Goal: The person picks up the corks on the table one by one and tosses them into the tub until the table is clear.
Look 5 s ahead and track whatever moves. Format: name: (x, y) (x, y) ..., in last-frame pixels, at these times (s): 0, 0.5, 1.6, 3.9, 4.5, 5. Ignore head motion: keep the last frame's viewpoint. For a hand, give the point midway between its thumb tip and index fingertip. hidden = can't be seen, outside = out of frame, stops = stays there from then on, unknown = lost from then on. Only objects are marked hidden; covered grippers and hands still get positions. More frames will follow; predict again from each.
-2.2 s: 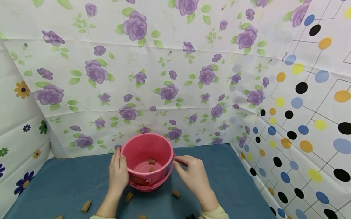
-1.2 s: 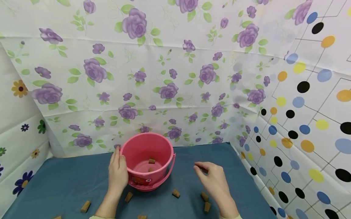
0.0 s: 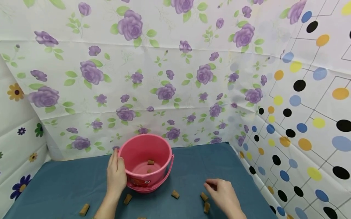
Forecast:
brown cork: (204, 196) (204, 196) (203, 195) (203, 189) (199, 186) (197, 181)
right hand: (201, 181) (202, 190) (200, 198) (199, 192) (196, 187) (193, 181)

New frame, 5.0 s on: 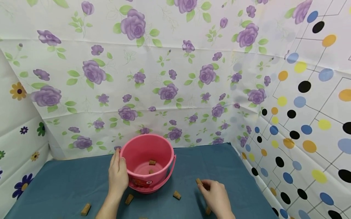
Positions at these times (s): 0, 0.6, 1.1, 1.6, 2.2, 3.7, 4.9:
brown cork: (199, 182) (194, 178) (190, 176) (187, 175) (183, 174) (176, 165) (159, 159)
right hand: (195, 182) (190, 178) (185, 176) (182, 174) (179, 174) (173, 165) (157, 159)

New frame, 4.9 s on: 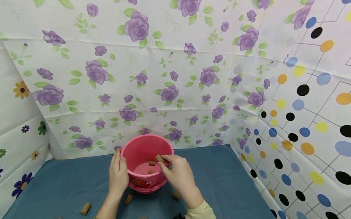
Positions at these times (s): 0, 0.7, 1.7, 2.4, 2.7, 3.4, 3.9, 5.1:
brown cork: (160, 159) (156, 158) (150, 157) (136, 170) stops
right hand: (158, 159) (154, 158) (148, 157) (148, 158) (148, 158) (153, 160) (165, 163) (188, 169)

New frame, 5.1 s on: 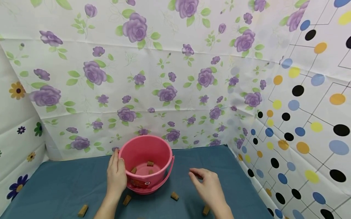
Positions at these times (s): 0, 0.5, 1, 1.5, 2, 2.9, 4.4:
right hand: (186, 169) (195, 177) (200, 183) (201, 195) (202, 201) (199, 206) (201, 209)

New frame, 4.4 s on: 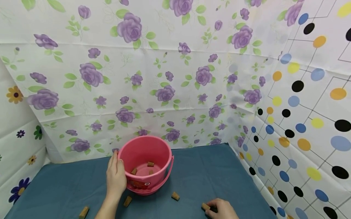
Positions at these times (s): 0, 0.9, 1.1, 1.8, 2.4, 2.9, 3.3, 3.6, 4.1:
brown cork: (206, 207) (206, 206) (206, 205) (205, 204) (203, 202) (203, 199) (199, 196) (198, 194) (191, 188)
right hand: (202, 209) (202, 206) (202, 206) (201, 204) (200, 202) (198, 199) (195, 194) (193, 192) (187, 186)

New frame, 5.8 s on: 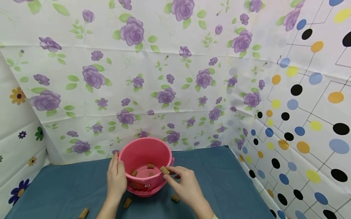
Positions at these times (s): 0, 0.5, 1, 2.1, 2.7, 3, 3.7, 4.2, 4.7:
brown cork: (165, 171) (158, 165) (155, 162) (151, 154) (139, 175) stops
right hand: (162, 169) (156, 164) (154, 161) (149, 153) (152, 153) (152, 153) (154, 154) (159, 155) (169, 159)

